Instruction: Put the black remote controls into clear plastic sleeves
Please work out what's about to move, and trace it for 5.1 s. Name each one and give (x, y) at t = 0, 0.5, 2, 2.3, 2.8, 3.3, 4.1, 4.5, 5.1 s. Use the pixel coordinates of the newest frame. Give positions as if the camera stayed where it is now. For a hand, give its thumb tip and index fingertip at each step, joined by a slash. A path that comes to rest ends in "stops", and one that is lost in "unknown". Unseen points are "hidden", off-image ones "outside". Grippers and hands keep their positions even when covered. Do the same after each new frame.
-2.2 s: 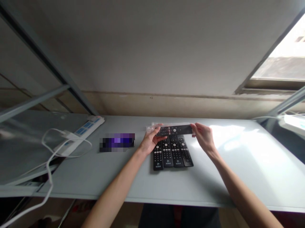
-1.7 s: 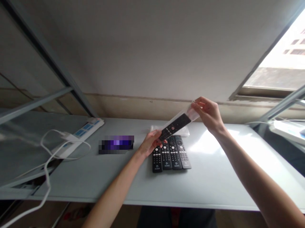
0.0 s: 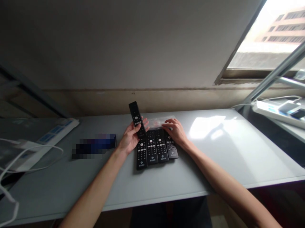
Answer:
black remote control: (137, 120) (137, 121) (135, 122) (137, 123) (154, 132) (179, 133) (179, 143) stops
left hand: (142, 125)/(143, 119) (141, 125)/(142, 118) (138, 124)/(138, 119) (140, 125)/(140, 120) (157, 137)/(157, 135) (152, 132)/(154, 136) (161, 146)/(163, 134) (156, 139)/(160, 133) (136, 129)/(133, 144)
right hand: (163, 127)/(161, 127) (164, 125)/(161, 125) (171, 119)/(166, 124) (168, 123)/(164, 123) (158, 128)/(162, 136) (180, 127)/(185, 133) (176, 133)/(186, 139) (181, 127)/(187, 136) (184, 125)/(196, 136)

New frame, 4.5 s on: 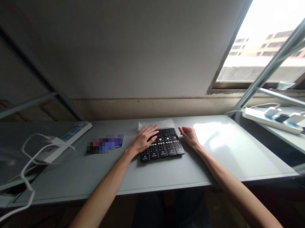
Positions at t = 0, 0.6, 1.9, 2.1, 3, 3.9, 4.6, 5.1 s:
left hand: (157, 137)/(160, 132) (140, 129)/(137, 141) (145, 135)/(139, 143) (145, 136)/(140, 143) (146, 134)/(140, 143) (138, 133)/(144, 135) (136, 139)/(142, 139) (138, 139)/(142, 141)
right hand: (178, 128)/(184, 136) (180, 126)/(190, 135) (176, 125)/(175, 127) (178, 126)/(175, 126) unknown

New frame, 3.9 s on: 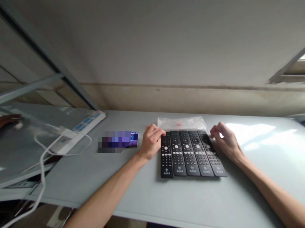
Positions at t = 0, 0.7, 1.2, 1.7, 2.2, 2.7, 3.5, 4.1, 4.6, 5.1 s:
clear plastic sleeve: (181, 124) (181, 124) (181, 124) (181, 124) (180, 125) (183, 113) (176, 143) (178, 142) (175, 145) (175, 147)
left hand: (157, 134)/(165, 137) (154, 140)/(162, 143) (157, 141)/(162, 145) (157, 141)/(163, 144) (158, 142)/(165, 145) (169, 136)/(169, 131) (168, 135)/(179, 127) (165, 135)/(179, 125) (169, 140)/(177, 143) (170, 141)/(175, 146)
right hand: (212, 133)/(216, 134) (216, 136)/(221, 142) (217, 134)/(226, 139) (200, 134)/(194, 122) (196, 133)/(188, 127) (210, 133)/(202, 120) (187, 155)/(183, 154) (194, 147)/(197, 153) (192, 157)/(186, 154) (193, 156)/(187, 156)

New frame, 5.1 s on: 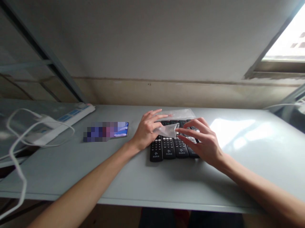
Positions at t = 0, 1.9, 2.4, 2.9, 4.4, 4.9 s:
black remote control: (196, 139) (222, 117) (189, 126) (183, 125) (158, 125) (154, 126)
clear plastic sleeve: (164, 130) (146, 118) (145, 120) (145, 120) (159, 123) (161, 126)
left hand: (160, 127)/(165, 131) (161, 124)/(165, 125) (161, 123)/(164, 123) (163, 126)/(167, 123) (161, 124)/(162, 124) (163, 126)/(164, 124)
right hand: (181, 134)/(175, 133) (247, 113)/(239, 109) (205, 117)/(200, 116) (193, 126)/(196, 122) (182, 126)/(178, 123) (177, 132)/(175, 144)

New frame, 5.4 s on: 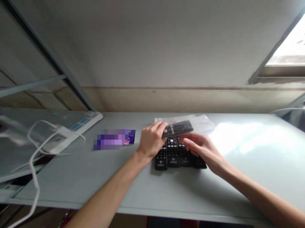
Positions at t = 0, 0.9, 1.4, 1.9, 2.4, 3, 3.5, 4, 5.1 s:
black remote control: (171, 130) (226, 135) (230, 140) (232, 143) stops
clear plastic sleeve: (179, 128) (223, 130) (228, 136) (231, 140) stops
clear plastic sleeve: (177, 120) (177, 120) (177, 120) (180, 122) (179, 114) (161, 129) (170, 133) (173, 137) (170, 134)
left hand: (167, 130)/(167, 127) (166, 133)/(170, 132) (162, 131)/(169, 132) (167, 130)/(171, 131) (172, 130)/(171, 126) (164, 131)/(181, 121) (169, 133)/(176, 132) (171, 134)/(171, 137) (162, 132)/(173, 125)
right hand: (185, 136)/(183, 138) (211, 123)/(214, 115) (209, 123)/(211, 112) (191, 129)/(188, 124) (200, 128)/(199, 109) (182, 148)/(174, 141) (187, 140)/(184, 141) (187, 140)/(185, 140) (186, 142)/(178, 137)

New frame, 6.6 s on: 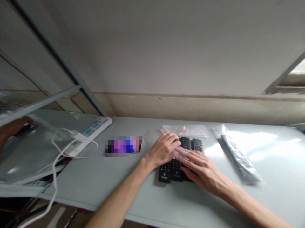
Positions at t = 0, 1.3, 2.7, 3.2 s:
black remote control: (199, 152) (221, 143) (201, 154) (201, 148)
clear plastic sleeve: (167, 144) (159, 142) (160, 140) (157, 138)
left hand: (175, 149)/(181, 146) (172, 142)/(174, 144) (172, 140)/(173, 142) (168, 138)/(171, 139)
right hand: (185, 167)/(174, 157) (233, 127)/(231, 131) (213, 139)/(213, 143) (215, 138)/(213, 143)

